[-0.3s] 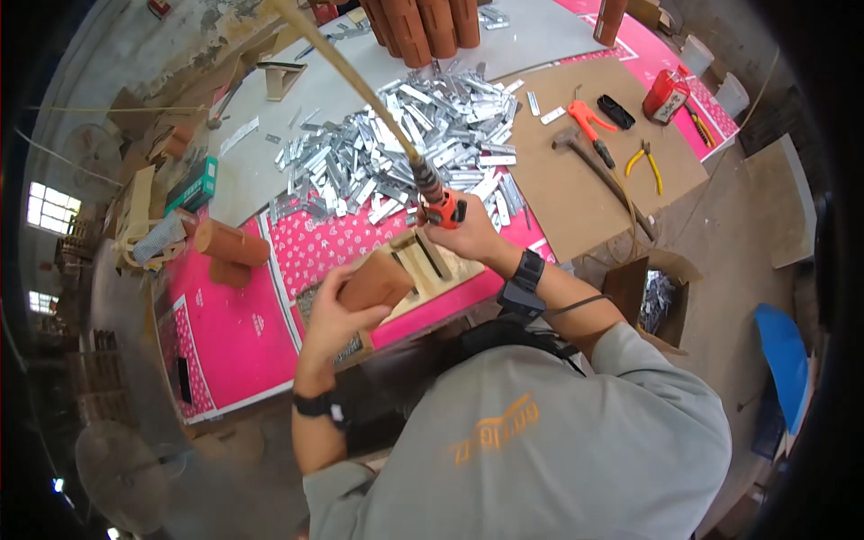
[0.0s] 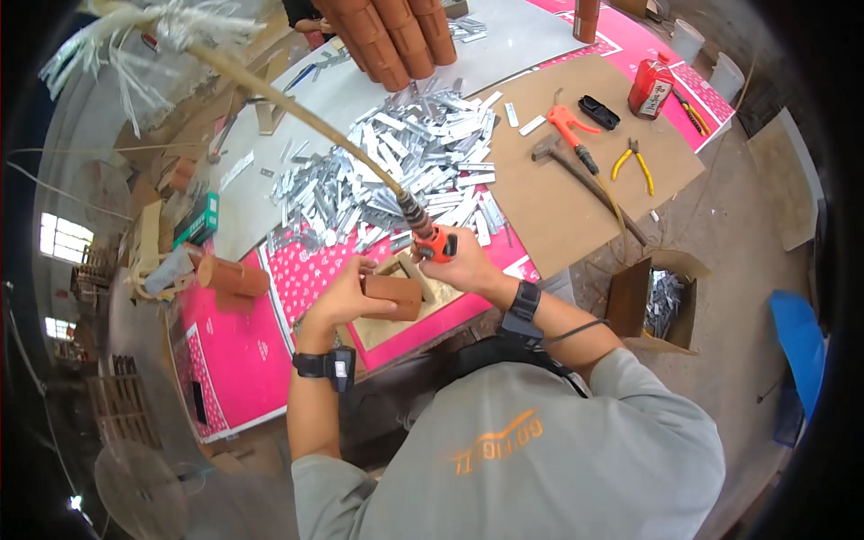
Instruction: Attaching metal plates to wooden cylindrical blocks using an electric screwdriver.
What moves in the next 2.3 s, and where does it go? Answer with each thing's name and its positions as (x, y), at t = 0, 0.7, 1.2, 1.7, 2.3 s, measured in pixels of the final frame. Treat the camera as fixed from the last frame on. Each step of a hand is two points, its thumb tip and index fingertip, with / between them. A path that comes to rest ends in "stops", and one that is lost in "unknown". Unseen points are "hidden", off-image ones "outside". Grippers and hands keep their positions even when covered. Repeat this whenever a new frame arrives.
brown wooden cylindrical block: (393, 297) (395, 289) (409, 289) (401, 289) (401, 289)
small silver metal plate: hidden hidden hidden (368, 230) (366, 255)
left hand: (393, 311)/(376, 266) (400, 313)/(382, 256) (411, 315)/(397, 249) (376, 235)/(368, 227) (370, 252)/(357, 230)
right hand: (416, 263)/(415, 248) (421, 281)/(415, 268) (415, 273)/(411, 260) (419, 268)/(409, 252) (414, 269)/(407, 253)

